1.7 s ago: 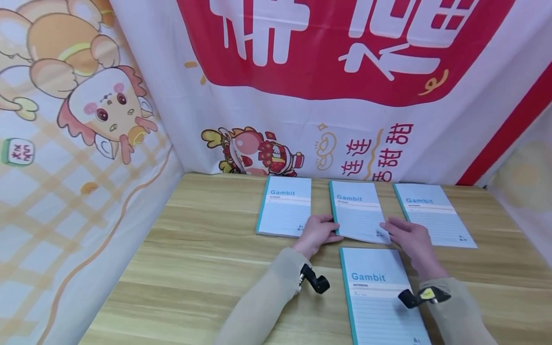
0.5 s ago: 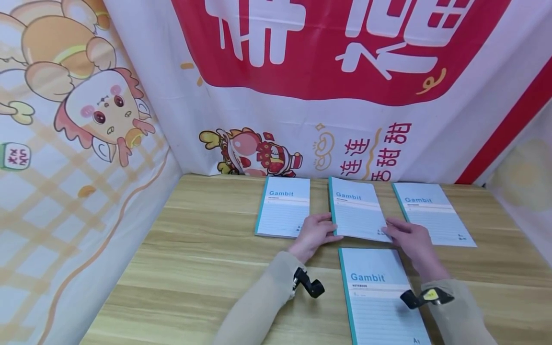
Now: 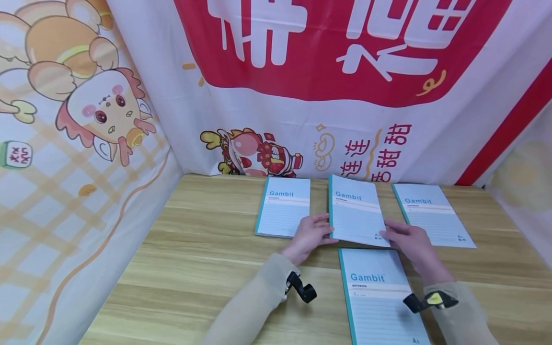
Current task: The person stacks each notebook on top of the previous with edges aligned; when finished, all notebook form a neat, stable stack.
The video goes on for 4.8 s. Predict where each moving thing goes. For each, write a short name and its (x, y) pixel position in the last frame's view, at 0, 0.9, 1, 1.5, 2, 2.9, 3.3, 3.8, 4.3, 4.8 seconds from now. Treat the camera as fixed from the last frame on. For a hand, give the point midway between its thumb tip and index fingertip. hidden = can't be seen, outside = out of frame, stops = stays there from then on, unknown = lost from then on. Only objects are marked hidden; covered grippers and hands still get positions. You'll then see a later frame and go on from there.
light blue Gambit notebook: (358, 211) (349, 212) (348, 212) (339, 211) (333, 210) (320, 210) (315, 209) (309, 208) (301, 205) (294, 202)
left hand: (327, 220) (319, 222) (317, 223) (308, 222) (301, 222) (287, 225) (283, 226) (277, 224) (269, 221) (263, 217)
right hand: (378, 224) (370, 225) (368, 225) (360, 224) (356, 221) (343, 222) (340, 222) (333, 221) (324, 218) (317, 213)

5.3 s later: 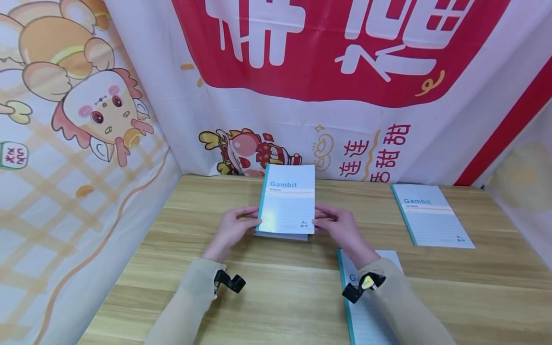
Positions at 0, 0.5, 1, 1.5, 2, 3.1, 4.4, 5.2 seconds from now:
right hand: (310, 211) (305, 213) (303, 215) (303, 216) (303, 218) (302, 220) (302, 221) (308, 212)

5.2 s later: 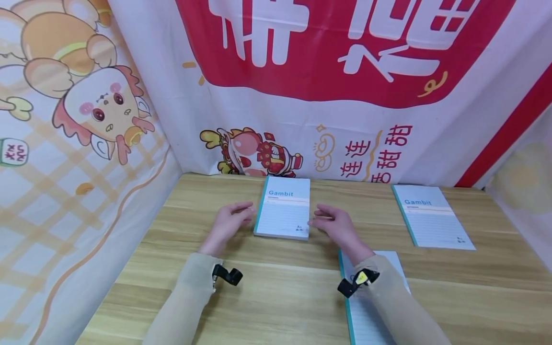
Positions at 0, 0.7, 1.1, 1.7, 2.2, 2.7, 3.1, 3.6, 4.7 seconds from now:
light blue Gambit notebook: (367, 310) (367, 310) (367, 310) (367, 310) (367, 310) (367, 310) (367, 310) (367, 310) (380, 303)
left hand: (250, 205) (269, 211) (283, 222) (300, 239) (316, 258) (324, 268) (326, 272) (328, 273) (335, 276)
right hand: (309, 212) (330, 208) (346, 215) (373, 226) (387, 235) (393, 243) (392, 251) (396, 258) (398, 265)

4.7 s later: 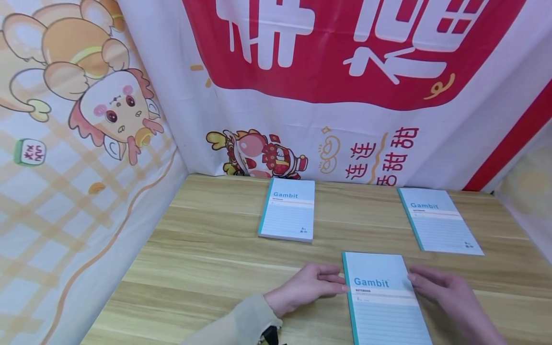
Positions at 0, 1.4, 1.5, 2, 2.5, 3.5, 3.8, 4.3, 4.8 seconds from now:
light blue Gambit notebook: (384, 302) (381, 298) (382, 297) (380, 295) (375, 287) (365, 274) (362, 269) (355, 258) (345, 250)
left hand: (339, 278) (344, 273) (344, 273) (344, 273) (339, 264) (329, 253) (326, 249) (320, 248) (311, 244)
right hand: (404, 269) (403, 269) (403, 269) (403, 270) (399, 268) (392, 268) (390, 263) (382, 253) (372, 245)

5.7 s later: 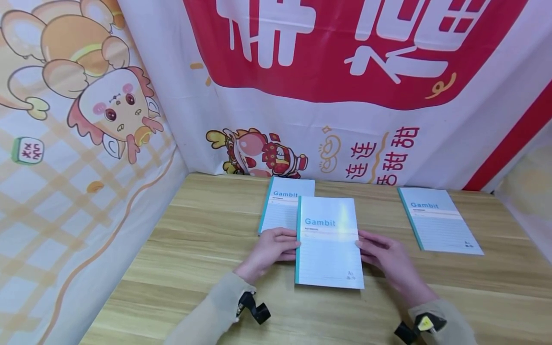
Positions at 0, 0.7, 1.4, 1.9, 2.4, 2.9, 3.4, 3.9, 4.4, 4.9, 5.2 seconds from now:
light blue Gambit notebook: (329, 241) (313, 228) (297, 210) (290, 205) stops
left hand: (295, 237) (280, 225) (266, 206) (261, 201) (261, 202) (261, 203) (261, 202) (269, 192) (308, 209) (334, 226) (342, 234)
right hand: (353, 234) (337, 223) (318, 207) (309, 208) (307, 208) (308, 208) (307, 209) (321, 206) (352, 210) (382, 220) (399, 225)

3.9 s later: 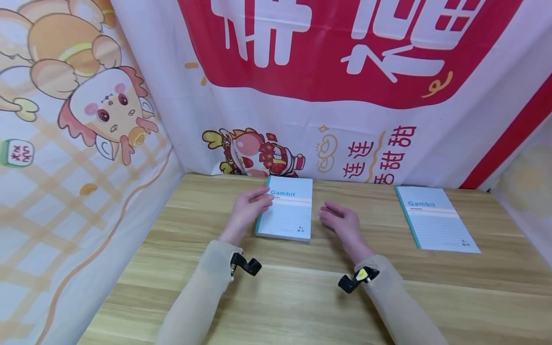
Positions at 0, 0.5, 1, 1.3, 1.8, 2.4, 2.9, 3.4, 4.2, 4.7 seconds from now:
light blue Gambit notebook: (436, 218) (436, 218) (436, 218) (436, 218) (436, 218) (436, 218) (436, 218) (436, 217) (428, 226) (422, 227)
left hand: (267, 192) (305, 209) (332, 227) (340, 234) (362, 250) (393, 247) (410, 239) (417, 240) (406, 242) (397, 241)
right hand: (319, 206) (350, 210) (380, 220) (396, 224) (439, 229) (475, 231) (474, 231) (473, 231) (463, 240) (451, 242)

